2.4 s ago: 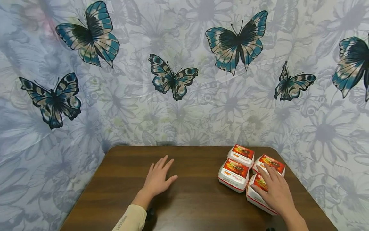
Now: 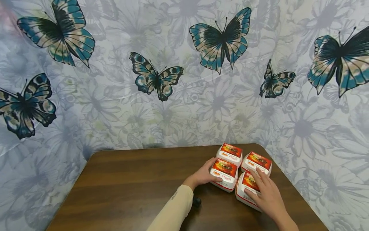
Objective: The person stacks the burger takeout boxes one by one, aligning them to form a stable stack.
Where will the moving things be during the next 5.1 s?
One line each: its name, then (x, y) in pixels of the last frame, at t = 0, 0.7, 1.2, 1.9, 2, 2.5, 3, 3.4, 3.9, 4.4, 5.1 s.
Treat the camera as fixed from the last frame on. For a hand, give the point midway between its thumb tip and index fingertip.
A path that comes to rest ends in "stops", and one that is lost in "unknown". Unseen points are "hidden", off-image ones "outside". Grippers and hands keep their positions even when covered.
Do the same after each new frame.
red and white burger box: (224, 175) (223, 174) (220, 175) (209, 182) (206, 183) (198, 188) (187, 190) (184, 190) stops
left hand: (220, 169) (221, 170) (217, 171) (205, 178) (203, 179) (194, 184) (183, 187) (179, 188) (177, 191) (174, 188) (174, 188)
right hand: (247, 182) (249, 182) (249, 180) (249, 184) (248, 184) (248, 186) (252, 188) (256, 189) (258, 189) stops

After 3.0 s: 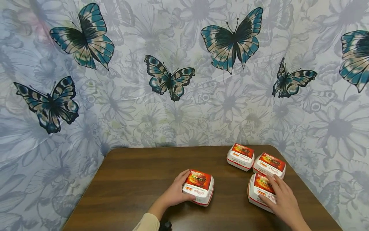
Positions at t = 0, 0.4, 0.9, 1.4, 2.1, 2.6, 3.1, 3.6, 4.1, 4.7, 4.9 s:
red and white burger box: (264, 192) (264, 192) (264, 192) (265, 192) (264, 193) (263, 194) (260, 192) (251, 185) (242, 179) (228, 172) (223, 171)
left hand: (194, 184) (190, 185) (188, 188) (186, 185) (185, 185) (184, 186) (184, 186) (185, 186) (186, 185) stops
right hand: (264, 188) (268, 189) (271, 190) (270, 191) (271, 193) (269, 193) (265, 192) (255, 185) (245, 179) (233, 172) (228, 170)

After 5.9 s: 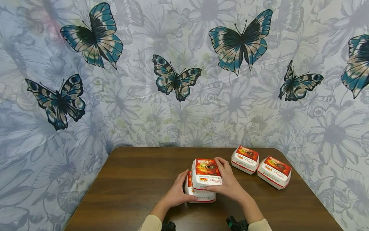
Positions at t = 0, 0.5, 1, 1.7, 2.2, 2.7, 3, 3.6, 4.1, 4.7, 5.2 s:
left hand: (193, 184) (195, 185) (195, 186) (191, 177) (196, 174) stops
right hand: (210, 173) (205, 174) (203, 174) (203, 175) (204, 175) (216, 169) (228, 166) (265, 165) (277, 167) (282, 168) (286, 170)

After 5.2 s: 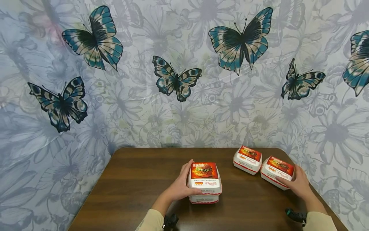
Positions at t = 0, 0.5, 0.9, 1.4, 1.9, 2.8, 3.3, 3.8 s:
red and white burger box: (278, 173) (277, 173) (278, 174) (282, 176) (281, 171) (255, 158) (238, 160) (220, 162)
right hand: (288, 171) (288, 172) (289, 172) (294, 174) (294, 170) (265, 156) (247, 157) (229, 160)

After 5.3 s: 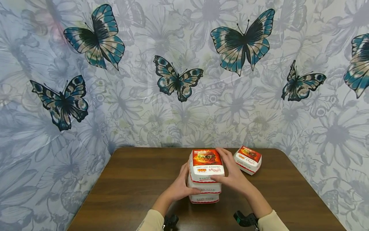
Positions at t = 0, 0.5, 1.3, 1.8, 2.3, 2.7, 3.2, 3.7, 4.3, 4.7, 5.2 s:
left hand: (197, 176) (193, 168) (194, 163) (194, 164) (195, 165) stops
right hand: (213, 163) (213, 162) (212, 161) (220, 157) (236, 153) (247, 155) (251, 158) (253, 159) (254, 161) stops

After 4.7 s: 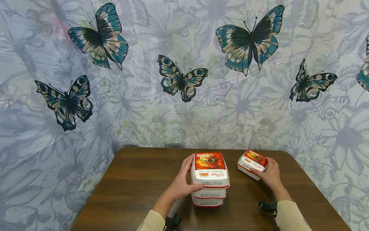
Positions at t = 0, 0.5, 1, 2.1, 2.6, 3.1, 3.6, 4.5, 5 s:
red and white burger box: (210, 170) (210, 170) (209, 170) (210, 170) (210, 170) (210, 172) (211, 176) stops
red and white burger box: (253, 165) (251, 166) (250, 163) (240, 149) (238, 145) (227, 151) (218, 155) (212, 157) (212, 156)
right hand: (260, 165) (259, 166) (258, 163) (251, 147) (248, 143) (236, 148) (225, 153) (220, 154) (220, 153)

